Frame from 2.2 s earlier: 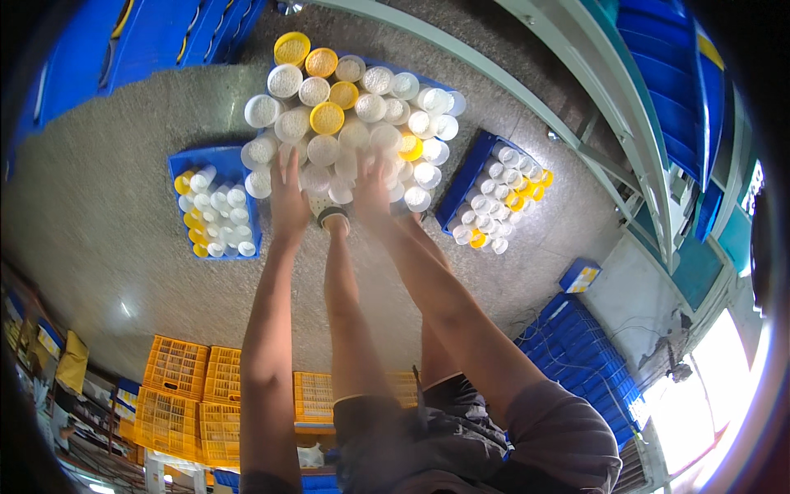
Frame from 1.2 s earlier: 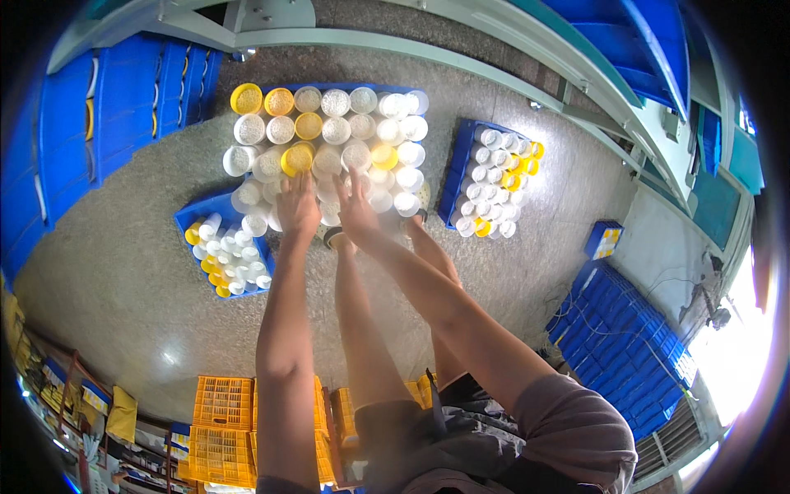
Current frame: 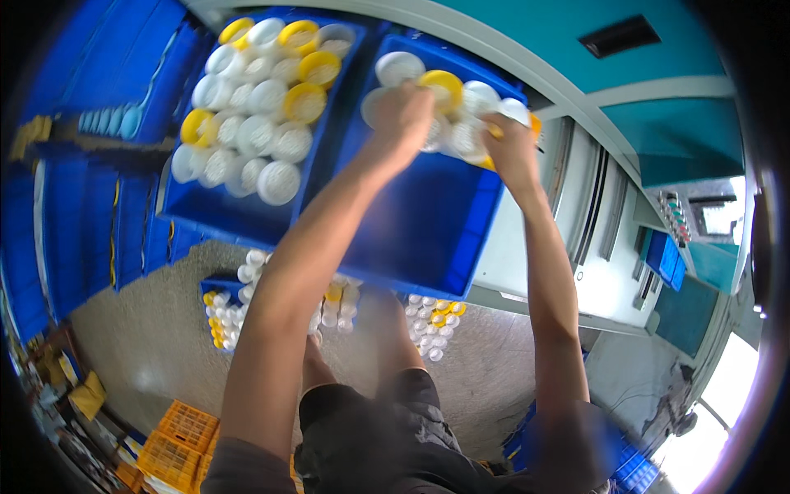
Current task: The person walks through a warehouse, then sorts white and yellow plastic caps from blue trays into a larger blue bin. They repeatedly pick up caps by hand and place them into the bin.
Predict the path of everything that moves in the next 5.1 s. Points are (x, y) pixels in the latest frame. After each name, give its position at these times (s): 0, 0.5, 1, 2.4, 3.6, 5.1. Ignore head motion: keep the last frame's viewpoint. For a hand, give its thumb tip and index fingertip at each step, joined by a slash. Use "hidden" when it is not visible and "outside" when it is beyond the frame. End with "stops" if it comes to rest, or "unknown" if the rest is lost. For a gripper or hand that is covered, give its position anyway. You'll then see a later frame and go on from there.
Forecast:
bunch of white cups with one yellow cup: (410, 96) (291, 365) (276, 250) (280, 259) stops
bunch of white and yellow cups: (494, 126) (368, 379) (319, 266) (316, 275) stops
bunch of yellow and white cups: (302, 86) (302, 86) (302, 86) (302, 86) (302, 86) (316, 76)
left hand: (417, 100)/(417, 106) (298, 371)/(303, 361) (281, 259)/(284, 255) (286, 272)/(286, 262) (384, 389)/(380, 388) (283, 166)/(287, 161)
right hand: (487, 134)/(487, 120) (398, 382)/(394, 368) (325, 274)/(323, 265) (330, 289)/(329, 274) (404, 364)/(409, 346) (314, 79)/(302, 79)

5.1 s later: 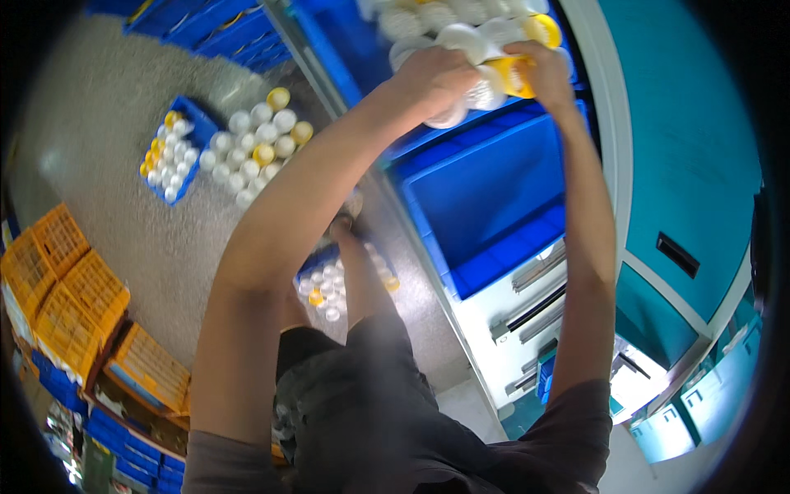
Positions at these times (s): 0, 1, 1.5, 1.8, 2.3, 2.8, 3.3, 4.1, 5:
bunch of white cups: (444, 77) (285, 238) (281, 226) (283, 227) (279, 226) (273, 228) stops
bunch of yellow and white cups: (525, 62) (334, 213) (333, 211) (330, 211) (325, 211) stops
pair of cups, one yellow and one white: hidden hidden hidden hidden hidden (494, 36) (536, 51) (353, 201) (332, 192)
left hand: (452, 88)/(451, 86) (286, 253)/(289, 247) (288, 239)/(286, 234) (293, 242)/(292, 234) (293, 241)/(295, 234) (280, 251)/(282, 241) (289, 281)/(286, 270) (278, 335)/(254, 312) (284, 339)/(259, 320)
right hand: (518, 59)/(509, 48) (325, 220)/(317, 212) (331, 218)/(321, 209) (330, 216)/(320, 208) (327, 216)/(318, 207) (499, 143)/(499, 128) (549, 49)/(561, 44) (362, 208)/(364, 206) (341, 210)/(345, 195)

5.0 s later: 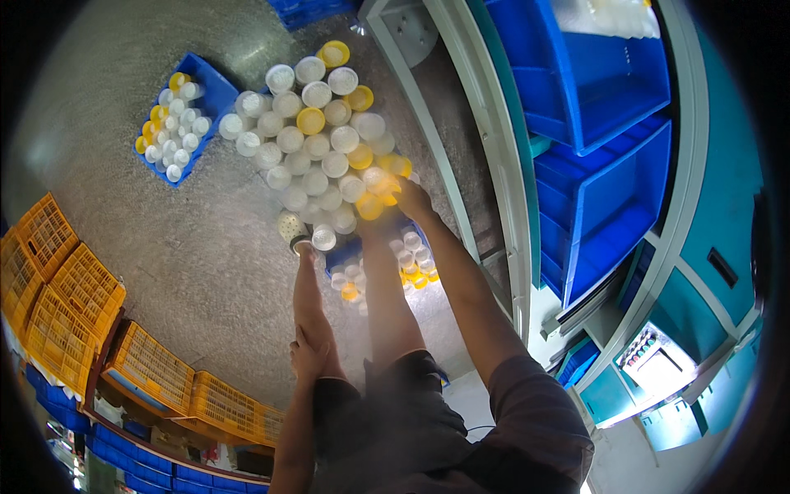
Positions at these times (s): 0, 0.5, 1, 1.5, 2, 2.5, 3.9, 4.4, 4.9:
left hand: (326, 346)/(293, 325) (235, 330)/(226, 325) (169, 328)/(175, 330) (138, 325)/(143, 320) unknown
right hand: (393, 194)/(398, 177) (389, 252)/(396, 248) (290, 256)/(295, 251) (149, 138)/(158, 137) (108, 189)/(113, 171) unknown

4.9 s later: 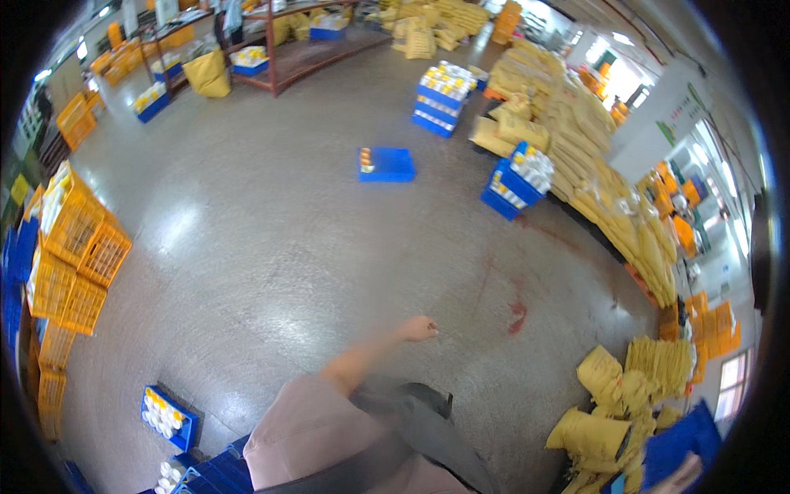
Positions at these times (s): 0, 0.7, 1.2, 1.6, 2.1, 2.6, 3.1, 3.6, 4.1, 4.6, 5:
large blue plastic bin: (681, 451) (287, 189) (143, 191) (114, 207) (59, 288) (58, 355) (67, 420) (133, 485) outside stops
left hand: (434, 332)/(432, 327) (252, 240)/(270, 249) (179, 221)/(186, 220) (123, 284)/(120, 292) (93, 364)/(100, 369) (105, 392)/(115, 400) (104, 430)/(112, 435) (153, 469)/(160, 465) (185, 481)/(192, 475) outside outside

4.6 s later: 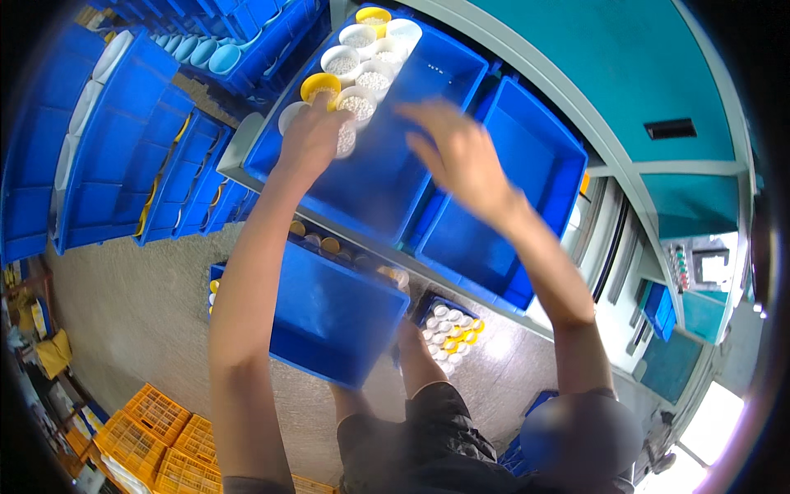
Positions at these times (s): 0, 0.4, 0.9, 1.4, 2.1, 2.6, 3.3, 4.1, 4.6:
bunch of three white cups and one yellow cup: (325, 114) (328, 122) (253, 335) (340, 342) (347, 348) stops
bunch of white cups: (364, 57) (368, 60) (361, 203) (367, 305) (360, 317) stops
pair of cups, one yellow and one white: (388, 25) (388, 25) (388, 25) (388, 25) (388, 25) (412, 36) (350, 292) (353, 306) (353, 306)
blue plastic tray: (509, 198) (509, 198) (509, 198) (509, 198) (509, 198) (509, 198) (509, 198) (509, 198) (515, 182)
left hand: (327, 129)/(348, 112) (332, 125)/(340, 118) (256, 351)/(260, 335) (347, 348)/(347, 344) (357, 373)/(356, 361) (369, 395)/(365, 392) (322, 420)/(320, 414) (352, 379)/(347, 372) (355, 157)/(316, 185)
right hand: (418, 145)/(408, 113) (373, 61)/(357, 61) (426, 202)/(385, 194) (368, 311)/(362, 308) (378, 121)/(365, 101) (413, 24)/(423, 13) (362, 296)/(362, 288) (439, 276)/(447, 256) (473, 248)/(480, 230)

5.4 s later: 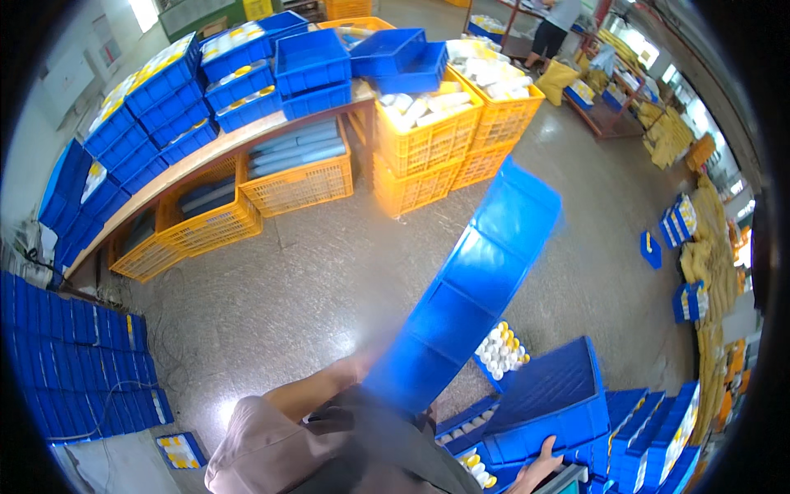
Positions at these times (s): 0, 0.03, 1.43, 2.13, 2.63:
blue plastic tray: (469, 284) (468, 268) (306, 51) hidden hidden
blue plastic tray: (549, 401) (545, 389) (287, 8) (260, 25) hidden
left hand: (398, 356)/(411, 355) (393, 341)/(406, 339) (303, 78)/(302, 80) (216, 161)/(219, 160) (167, 265)/(168, 262)
right hand: (547, 445)/(554, 440) (552, 428)/(556, 427) (306, 28)/(302, 20) (224, 92)/(222, 92) (104, 174)/(105, 179)

